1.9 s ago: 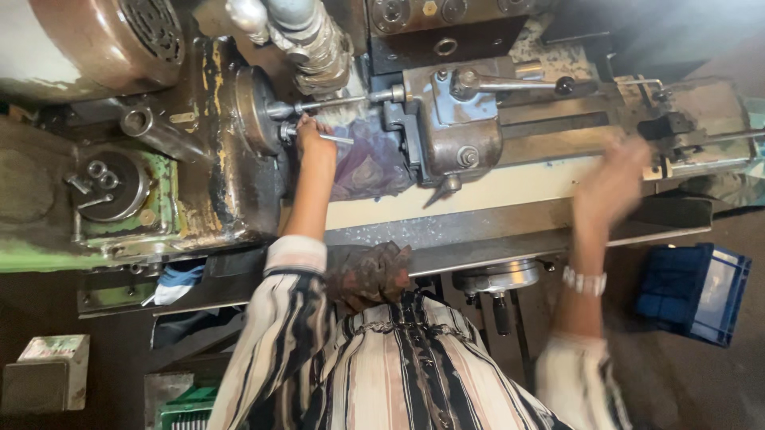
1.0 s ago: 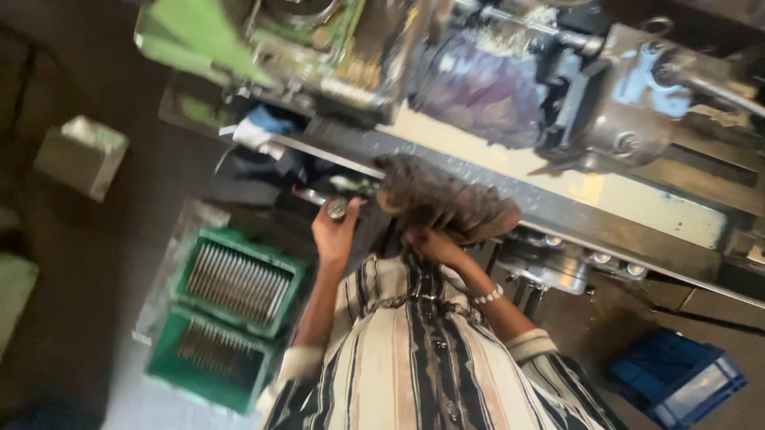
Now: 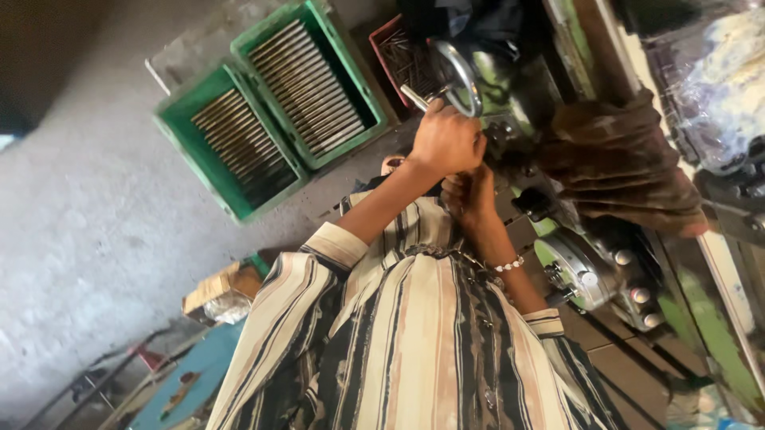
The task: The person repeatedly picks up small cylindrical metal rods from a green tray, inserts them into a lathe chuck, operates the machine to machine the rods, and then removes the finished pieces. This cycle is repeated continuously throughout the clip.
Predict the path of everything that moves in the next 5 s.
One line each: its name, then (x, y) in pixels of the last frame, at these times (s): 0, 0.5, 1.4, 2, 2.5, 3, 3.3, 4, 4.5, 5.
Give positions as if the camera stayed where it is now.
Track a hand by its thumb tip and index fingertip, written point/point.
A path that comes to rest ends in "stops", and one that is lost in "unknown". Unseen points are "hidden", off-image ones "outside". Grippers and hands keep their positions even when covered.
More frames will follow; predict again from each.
steel rod: (430, 110) (397, 154) hidden hidden hidden hidden hidden hidden hidden hidden
steel rod: hidden hidden hidden (295, 135) (498, 131) (490, 130) (460, 137) (435, 119) (474, 156) (576, 184)
metal drive dog clamp: (478, 146) (495, 151) (500, 211) (499, 205) (524, 120) (510, 121) (500, 162) (448, 97) (504, 133) (615, 149)
small metal wrench: hidden (515, 167) hidden hidden (546, 140) (531, 145) (532, 149) (535, 156) (536, 161) (674, 203)
left hand: (483, 135)/(468, 136) (415, 160)/(414, 147) (292, 168)/(291, 152) (304, 135)/(306, 134) (513, 116)/(523, 133) (507, 127)/(518, 104) (512, 172)/(521, 148) (459, 97)/(450, 111) (515, 143)/(492, 149) (623, 167)/(603, 167)
right hand: (473, 150)/(467, 167) (504, 158)/(512, 159) (511, 209)/(515, 210) (504, 204)/(514, 204) (543, 142)/(550, 143) (545, 159)/(528, 151) (513, 157)/(499, 177) (496, 135)/(499, 128) (529, 172)/(542, 166) (666, 204)/(687, 219)

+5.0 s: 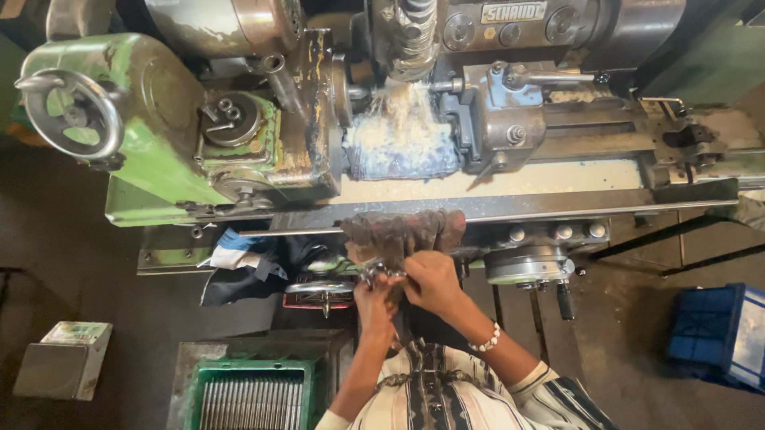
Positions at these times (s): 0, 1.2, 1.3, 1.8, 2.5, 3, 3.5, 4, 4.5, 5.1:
steel rod: hidden hidden hidden hidden (394, 96) (400, 109) (407, 134) (401, 128) stops
steel rod: (382, 305) (439, 190) (437, 188) (449, 163) (421, 111) (423, 105) (415, 108) (415, 95) stops
metal drive dog clamp: (374, 271) (435, 158) (431, 155) (453, 129) (407, 104) (399, 104) (392, 103) (390, 93) stops
metal drive dog clamp: hidden hidden hidden hidden (368, 98) (371, 112) (374, 132) stops
small metal wrench: (402, 275) (455, 178) (453, 175) (492, 159) hidden hidden hidden hidden hidden hidden
tailstock lever with black knob: (557, 79) (557, 79) (557, 79) (557, 79) (546, 84) (548, 97) (543, 91) stops
left hand: (387, 273)/(385, 280) (433, 185)/(432, 195) (434, 185)/(433, 193) (451, 166)/(449, 176) (401, 104)/(399, 104) (392, 99)/(394, 100) (389, 115)/(387, 109) stops
right hand: (404, 277)/(415, 274) (454, 172)/(469, 184) (452, 171)/(466, 181) (495, 155)/(489, 154) (572, 95)/(596, 88) (569, 109)/(581, 105) (573, 95)/(580, 93) stops

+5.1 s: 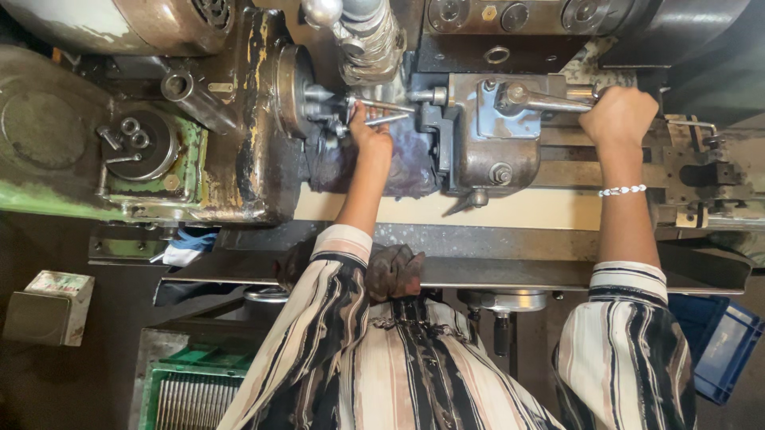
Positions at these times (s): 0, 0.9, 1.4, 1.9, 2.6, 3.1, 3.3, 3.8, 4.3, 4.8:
steel rod: (380, 121) (369, 116) (369, 113) (366, 129) (247, 330) (246, 360) (238, 379) (247, 369) (264, 402) (259, 406)
steel rod: (382, 104) (372, 99) (377, 95) (362, 94) (362, 94) (362, 94) (362, 94) hidden hidden hidden
metal drive dog clamp: (350, 103) (337, 100) (341, 98) (328, 97) (328, 97) (328, 97) (328, 97) hidden hidden hidden
metal drive dog clamp: (341, 129) (331, 123) (334, 123) (328, 121) (252, 320) (248, 355) (257, 368) (227, 363) (304, 361) (377, 386)
left hand: (360, 104)/(359, 104) (343, 94)/(351, 93) (344, 94)/(351, 94) (337, 102)/(346, 99) (268, 314)/(258, 310) (266, 346)/(260, 349) (268, 354)/(255, 361) (226, 357)/(240, 355) (271, 377)/(265, 370) (266, 415)/(259, 398)
right hand: (594, 115)/(605, 113) (583, 130)/(597, 130) (581, 134)/(594, 129) (699, 278)/(691, 262) (448, 292)/(450, 284) (292, 330)/(288, 342) (283, 341)/(280, 356) (201, 392)/(217, 381) (326, 350)/(333, 343) (405, 372)/(407, 367)

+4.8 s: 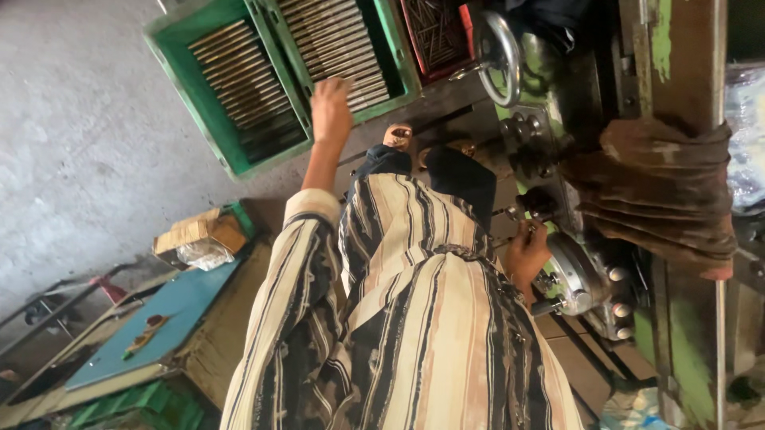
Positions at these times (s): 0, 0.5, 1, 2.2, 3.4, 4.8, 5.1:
steel rod: hidden hidden (255, 102) (517, 144) (488, 153) (646, 170) (683, 196)
metal drive dog clamp: (516, 215) (494, 216) (495, 216) (539, 133) (542, 123) (684, 153) (739, 178)
small metal wrench: hidden hidden hidden (551, 155) (557, 147) (684, 199) (740, 224)
left hand: (334, 101)/(345, 79) (251, 150)/(253, 121) (259, 104)/(260, 96) (539, 151)/(545, 121) (547, 115)/(532, 138) (691, 182)/(647, 181) (744, 206)/(699, 202)
right hand: (525, 223)/(529, 222) (503, 214)/(507, 214) (504, 219)/(507, 217) (563, 166)/(544, 160) (552, 157)/(566, 156) (691, 194)/(681, 202) (741, 220)/(739, 230)

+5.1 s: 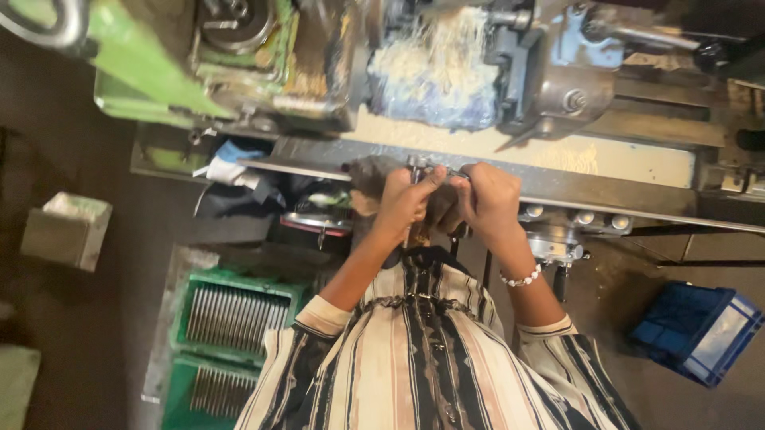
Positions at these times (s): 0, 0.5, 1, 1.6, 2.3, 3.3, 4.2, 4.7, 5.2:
steel rod: hidden hidden outside (448, 21) (454, 49) (449, 44) (441, 29) stops
steel rod: (412, 201) (500, 122) (508, 86) (477, 38) (472, 17) (465, 20) (457, 6) stops
metal drive dog clamp: hidden hidden outside (411, 20) (414, 46) (410, 54) (402, 43) stops
metal drive dog clamp: (418, 164) (509, 91) (508, 39) (467, 22) (436, 9) (434, 12) (429, 0) stops
small metal wrench: (458, 174) (525, 123) (630, 79) hidden hidden hidden hidden hidden hidden
tailstock lever with black knob: (655, 37) (655, 37) (655, 37) (633, 39) (640, 34) (644, 32) (645, 26) (645, 32) (649, 32)
left hand: (440, 169)/(432, 187) (505, 116)/(496, 132) (500, 72)/(497, 74) (447, 16)/(445, 16) (435, 29)/(432, 28) (429, 30)/(427, 26) (422, 18)/(421, 17) (421, 18)/(423, 12) (421, 15)/(426, 13)
right hand: (452, 174)/(465, 175) (524, 119)/(542, 133) (628, 81)/(627, 96) (670, 53)/(685, 51) (673, 53)/(689, 52) (676, 53)/(691, 53) (670, 52)/(690, 49) (663, 68)/(682, 67) (669, 67)/(685, 63)

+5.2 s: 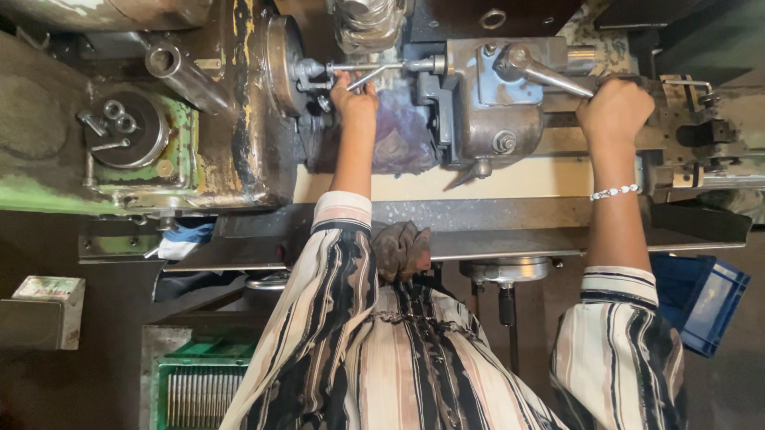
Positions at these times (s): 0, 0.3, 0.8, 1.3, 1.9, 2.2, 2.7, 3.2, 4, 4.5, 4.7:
steel rod: (361, 81) (367, 89) (347, 120) (272, 284) (244, 345) (250, 362) (289, 359) (289, 358) hidden hidden hidden
metal drive dog clamp: (324, 103) (323, 105) (318, 95) (272, 277) (263, 333) (295, 360) (290, 334) (354, 309) (381, 324) (390, 334) (395, 332)
tailstock lever with black knob: (557, 80) (567, 70) (553, 64) (553, 64) hidden hidden hidden hidden hidden hidden hidden
left hand: (337, 69)/(341, 66) (333, 76)/(342, 72) (336, 94)/(340, 95) (286, 272)/(288, 268) (267, 327)/(257, 330) (285, 359)/(277, 367) (288, 325)/(304, 334) (298, 358)/(290, 346) (293, 421)/(282, 407) (294, 398)/(288, 384) (293, 398)/(288, 390)
right hand: (591, 101)/(607, 97) (618, 93)/(645, 88) (505, 227)/(507, 223) (385, 267)/(385, 265) (292, 303)/(286, 318) (303, 328)/(311, 343) (300, 338)/(310, 351) (356, 309)/(362, 303) (383, 318)/(384, 314) (391, 328)/(392, 325) (398, 328)/(398, 325)

